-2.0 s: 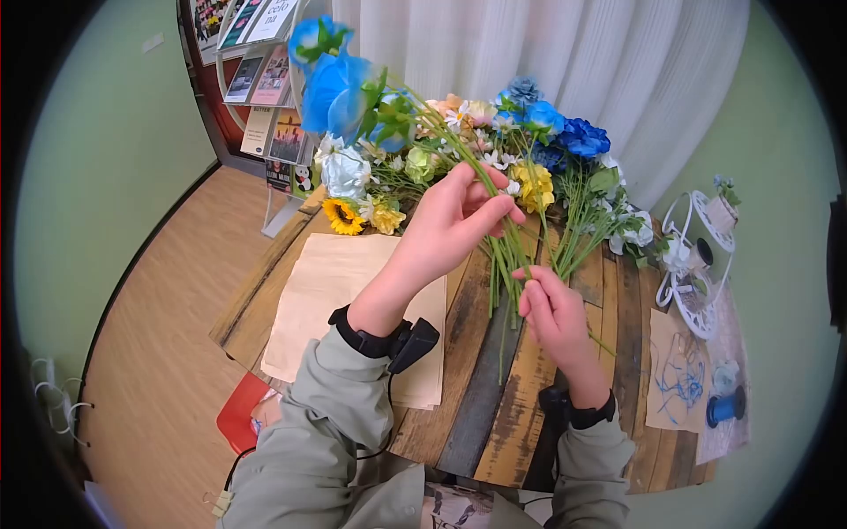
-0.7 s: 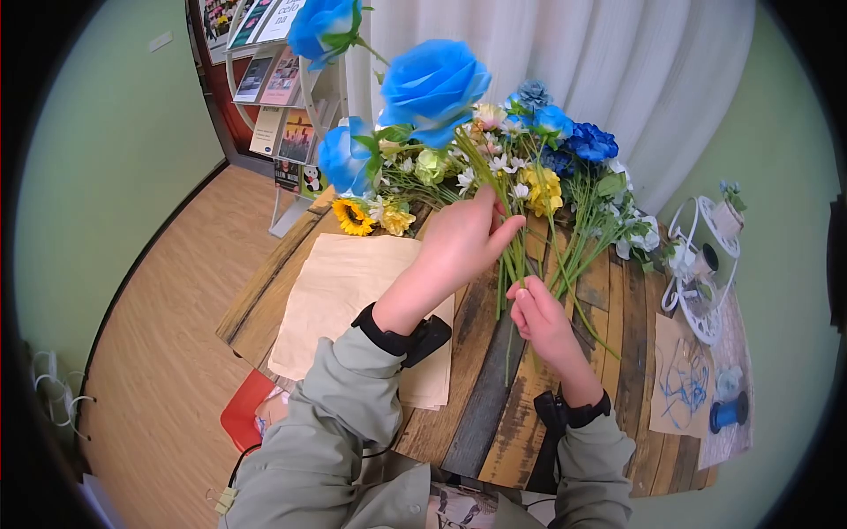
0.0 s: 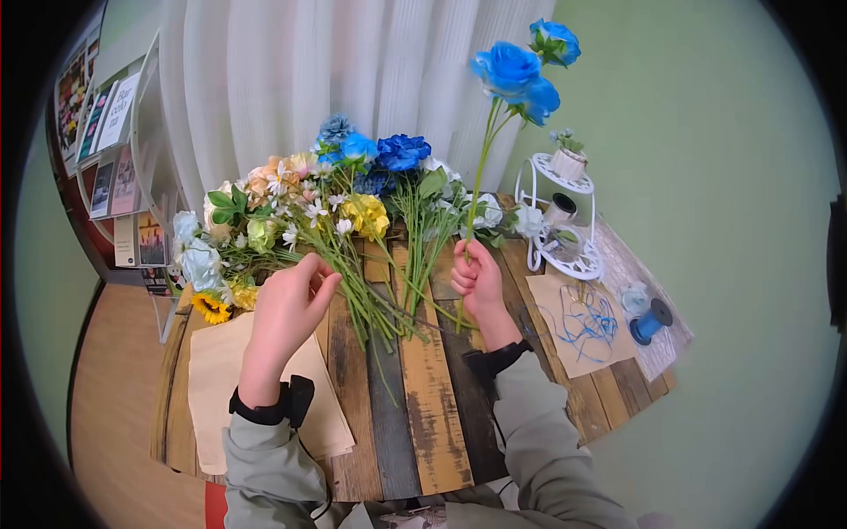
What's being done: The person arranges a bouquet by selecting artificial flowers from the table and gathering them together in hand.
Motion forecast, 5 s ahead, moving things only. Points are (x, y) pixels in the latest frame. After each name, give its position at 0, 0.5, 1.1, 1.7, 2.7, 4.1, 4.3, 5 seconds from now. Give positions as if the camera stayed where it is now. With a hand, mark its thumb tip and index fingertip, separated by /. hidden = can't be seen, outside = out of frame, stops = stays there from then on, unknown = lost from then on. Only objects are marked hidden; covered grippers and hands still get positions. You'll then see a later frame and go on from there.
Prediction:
light blue rose spray: (510, 106) (436, 100) (173, 205) (204, 168) (236, 167) (209, 169) (183, 171) (144, 202)
light blue rose spray: (352, 156) (352, 156) (350, 160) (378, 113) (424, 83) (130, 171) (125, 181) (127, 194)
left hand: (334, 276)/(322, 278) (380, 289)/(376, 267) (310, 252)/(313, 252) (320, 263)/(321, 264) (357, 281)/(355, 282) (340, 270)/(330, 269) (329, 260)/(325, 260) (297, 248)/(293, 235)
right hand: (471, 245)/(463, 250) (450, 246)/(442, 257) (411, 280)/(421, 274) (446, 251)/(440, 252) (395, 289)/(399, 283) (350, 321)/(353, 321) (356, 324)/(357, 333) (359, 315)/(342, 329)

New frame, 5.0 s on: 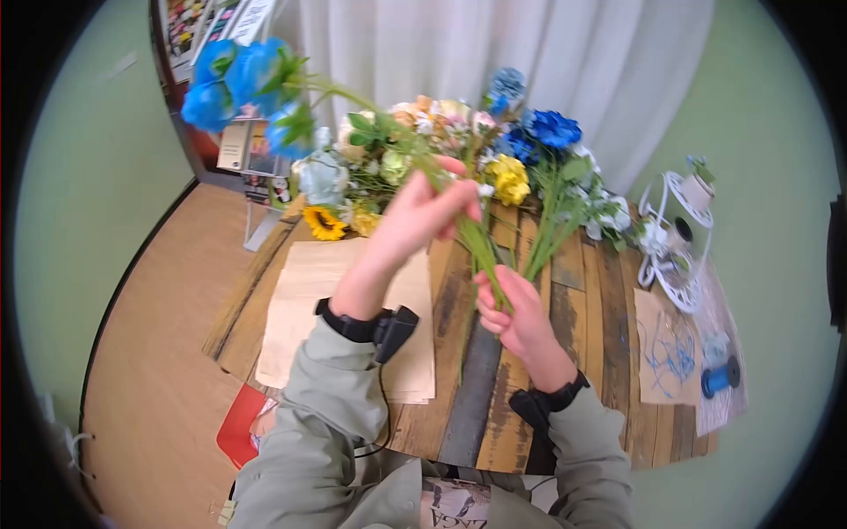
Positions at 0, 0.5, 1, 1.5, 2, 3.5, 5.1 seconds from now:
light blue rose spray: (298, 93) (290, 73) (320, 68) (423, 34) (490, 23) (279, 44) (327, 36)
light blue rose spray: (265, 90) (250, 78) (287, 75) (331, 56) (363, 74) (234, 53) (274, 36)
left hand: (471, 184)/(464, 171) (474, 184)/(465, 181) (502, 214)/(494, 197) (499, 215)/(489, 216) (497, 214)/(493, 214) (449, 175)/(454, 176) (457, 193)/(459, 194)
right hand: (502, 270)/(479, 280) (488, 283)/(469, 279) (503, 276)/(499, 293) (497, 268)/(487, 300) (503, 268)/(488, 305) (535, 251)/(554, 246) (554, 246)/(555, 245)

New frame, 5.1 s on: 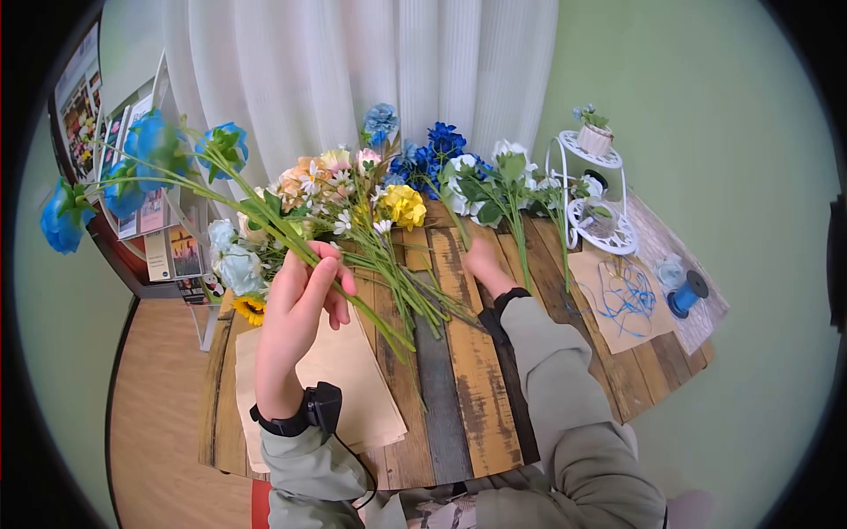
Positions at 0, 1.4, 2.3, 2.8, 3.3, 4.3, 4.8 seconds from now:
light blue rose spray: (179, 165) (127, 189) (357, 105) (382, 35) (411, 163) (193, 218) (76, 244)
light blue rose spray: (139, 183) (175, 187) outside (339, 21) (361, 74) (254, 66) outside
dark blue hydrangea bunch: (437, 159) (381, 89) (236, 150) (293, 181) (245, 214) (149, 315) (254, 174)
left hand: (329, 258)/(334, 257) (396, 276)/(379, 261) (381, 257)/(361, 239) (380, 257)/(375, 266) (371, 254)/(366, 239) (312, 237)/(313, 228) (342, 199)/(351, 203)
right hand: (467, 250)/(469, 249) (416, 301)/(407, 302) (414, 293)/(417, 319) (418, 293)/(427, 313) (415, 303)/(414, 307) (396, 313)/(413, 323) (397, 311)/(403, 289)

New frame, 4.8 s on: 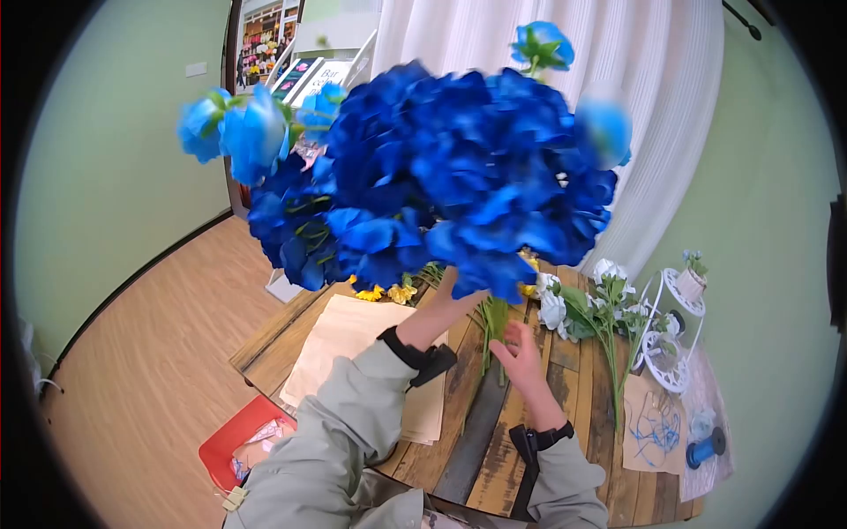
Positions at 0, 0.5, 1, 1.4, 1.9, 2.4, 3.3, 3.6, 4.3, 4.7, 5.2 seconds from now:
light blue rose spray: (271, 132) (396, 50) (372, 73) (346, 90) (310, 154) (414, 154) (566, 235) stops
light blue rose spray: (562, 93) (608, 88) (564, 155) (545, 141) (554, 141) (601, 154) (603, 276) (603, 276) (569, 300) (581, 284) (559, 184)
dark blue hydrangea bunch: (437, 185) (486, 154) (462, 159) (444, 166) (408, 150) (441, 179) (405, 165) (403, 167) (396, 166) (360, 169) (241, 267)
white rose bunch: (617, 302) (617, 302) (617, 302) (617, 302) (617, 302) (617, 302) (620, 309) (617, 297) (652, 271) (664, 248) (758, 276)
white rose bunch: (572, 311) (572, 311) (572, 311) (572, 311) (572, 311) (572, 311) (573, 310) (583, 308) (593, 303) (610, 282) (715, 266)
left hand: (500, 242)/(503, 248) (515, 199)/(508, 194) (487, 225)/(472, 224) (479, 226)/(468, 226) (496, 196)/(497, 205) (547, 272)/(548, 265) (496, 251)/(500, 255) (498, 254)/(503, 256) (489, 250)/(495, 255) (464, 232)/(469, 238) (346, 203)/(354, 197)
right hand: (495, 343)/(505, 330) (585, 337)/(587, 320) (675, 365)/(674, 353) (682, 368)/(680, 354) (736, 381)/(734, 371) (539, 351)/(543, 337) (611, 364)/(624, 363) (626, 365)/(630, 367) (680, 361)/(685, 350) (677, 352)/(678, 354) (726, 362)/(727, 365)

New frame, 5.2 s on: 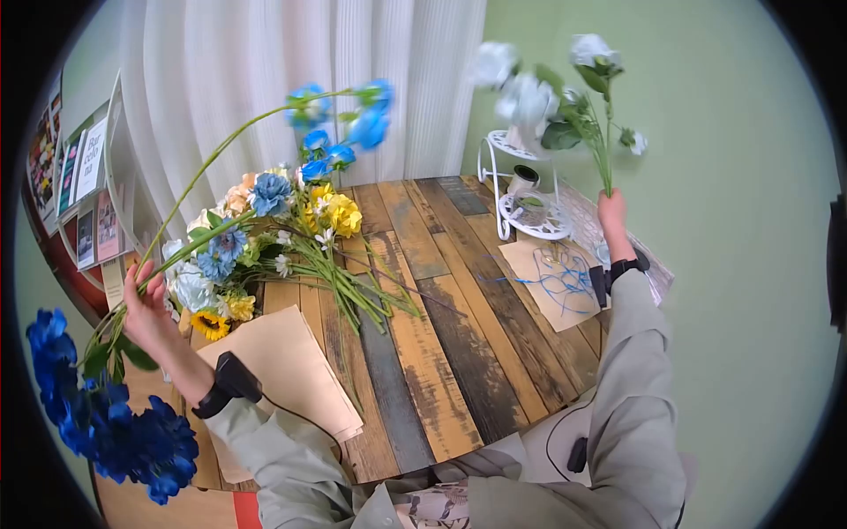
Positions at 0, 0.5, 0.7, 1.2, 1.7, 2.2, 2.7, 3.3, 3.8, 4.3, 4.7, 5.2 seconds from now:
light blue rose spray: (311, 112) (409, 210) stops
dark blue hydrangea bunch: (106, 403) (258, 164) (232, 201) (206, 268) (247, 327) (192, 297) (125, 256) (150, 247) (275, 235) (308, 259) (261, 257) (154, 197)
white rose bunch: (596, 99) (564, 69) (467, 60) (298, 136) (325, 120) (225, 211) (189, 258) (211, 192) (200, 88) (227, 126) (221, 131) (228, 170)
white rose bunch: (540, 108) (468, 77) (367, 96) (249, 200) (301, 228) (479, 84) (259, 151) (283, 111) (373, 77) (389, 93) (373, 88) (329, 81)
left hand: (132, 273)/(138, 260) (351, 235)/(350, 225) (356, 237)/(365, 232) (360, 242)/(346, 225) (375, 265)/(360, 257) (329, 239)/(324, 225) (280, 241)/(281, 228) (310, 243)/(298, 216) (347, 272)/(341, 254) (360, 291)/(356, 283) (337, 284)/(334, 283) (310, 235)/(309, 247)
right hand: (600, 189)/(603, 191) (546, 189)/(537, 189) (480, 210)/(465, 214) (371, 282)/(378, 275) (404, 256)/(399, 268) (483, 201)/(463, 212) (329, 268)/(345, 255) (310, 306)/(312, 298) (367, 290)/(361, 280) (384, 307)/(376, 300) (343, 301)/(335, 292) (313, 314)/(326, 323)

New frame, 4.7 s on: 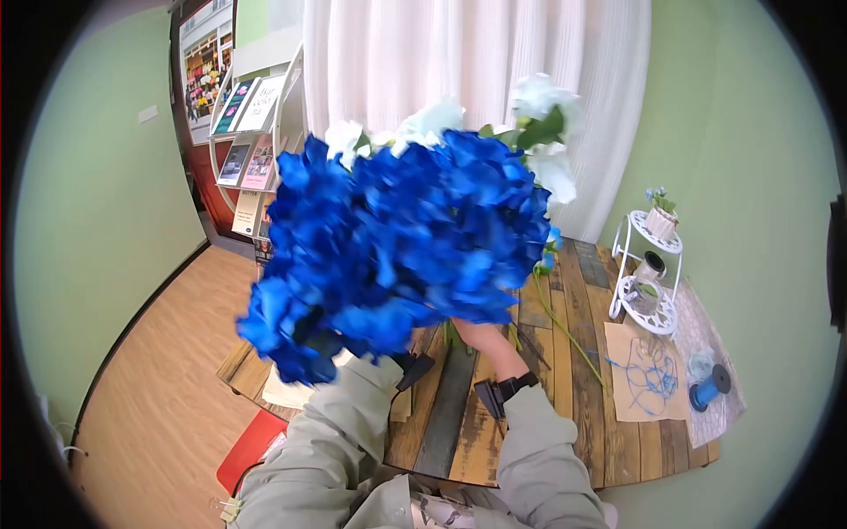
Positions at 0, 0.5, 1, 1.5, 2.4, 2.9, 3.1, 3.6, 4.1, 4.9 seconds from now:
dark blue hydrangea bunch: (397, 245) (326, 161) (286, 153) (186, 200) (186, 244) (186, 249) (193, 240) (187, 235) (195, 235) (195, 237)
white rose bunch: (397, 135) (408, 168) (338, 174) (230, 185) (174, 217) (168, 227) (174, 212) (172, 206) (184, 204) (192, 198)
white rose bunch: (532, 139) (488, 123) (403, 133) (281, 163) (213, 181) (199, 181) (213, 175) (212, 159) (225, 161) (231, 159)
pale green flower spray: hidden hidden hidden hidden (328, 218) (328, 218) (347, 222) (371, 205) (421, 163) (434, 138)
peach flower bunch: (362, 198) (362, 198) (362, 198) (362, 198) (390, 172) (355, 191) stops
dusty blue flower spray: hidden (354, 237) (354, 237) (354, 237) (484, 159) (457, 177) stops
left hand: (450, 292)/(448, 291) (444, 242)/(439, 251) (410, 230)/(400, 253) (310, 199)/(304, 226) (221, 208)/(226, 233) (216, 211)/(221, 237) (234, 204)/(237, 229) (241, 201)/(243, 224) (247, 200)/(247, 225) (257, 200)/(256, 214)
right hand: (449, 309)/(446, 299) (420, 306)/(427, 318) (396, 308)/(403, 330) (399, 297)/(382, 309) (480, 250)/(496, 225) (476, 255)/(487, 232) (440, 275)/(438, 268) (470, 250)/(474, 239) (482, 232)/(493, 223) (530, 173)/(524, 182)

